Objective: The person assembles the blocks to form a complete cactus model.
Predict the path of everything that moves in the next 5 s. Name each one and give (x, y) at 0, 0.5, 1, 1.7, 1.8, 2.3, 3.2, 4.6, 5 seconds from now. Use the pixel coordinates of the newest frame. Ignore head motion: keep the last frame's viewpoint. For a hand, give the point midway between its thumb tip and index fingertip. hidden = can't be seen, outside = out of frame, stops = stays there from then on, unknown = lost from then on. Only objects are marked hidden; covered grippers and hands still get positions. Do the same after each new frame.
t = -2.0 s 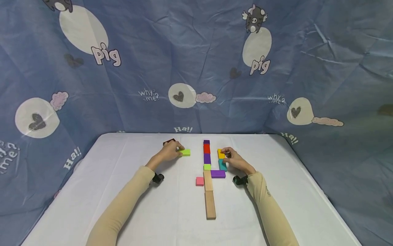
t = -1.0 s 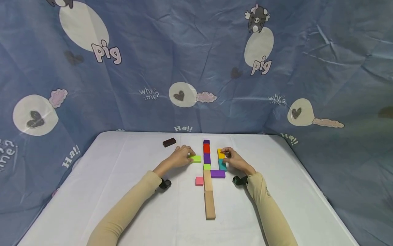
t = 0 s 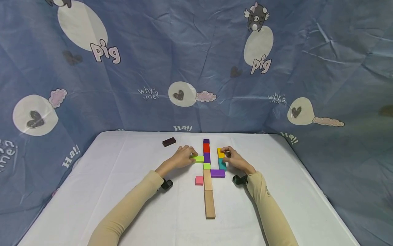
dark brown rectangular block: (169, 141) (169, 141) (169, 141) (169, 141) (169, 141) (169, 141) (170, 141) (178, 146) (185, 148)
left hand: (193, 158) (193, 158) (193, 159) (193, 157) (193, 157) (188, 155) (167, 140) (174, 145) (180, 147)

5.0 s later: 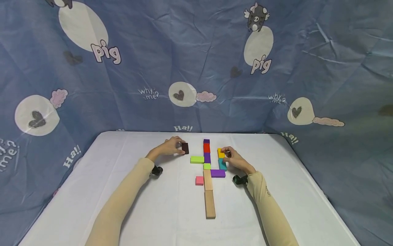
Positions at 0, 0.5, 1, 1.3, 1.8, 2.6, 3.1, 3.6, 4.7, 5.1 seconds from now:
pink square block: (199, 180) (199, 180) (199, 180) (199, 180) (199, 180) (199, 180) (199, 180) (199, 181) (190, 180) (177, 169)

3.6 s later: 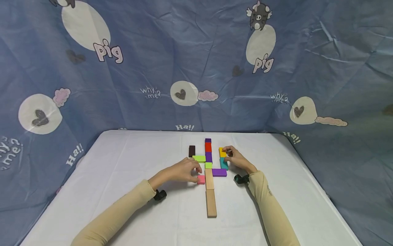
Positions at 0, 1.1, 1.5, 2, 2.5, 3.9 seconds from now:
pink square block: (201, 180) (191, 180) (178, 168) (177, 152) (184, 144) (192, 142)
left hand: (195, 177) (186, 178) (174, 168) (172, 151) (179, 143) (188, 141)

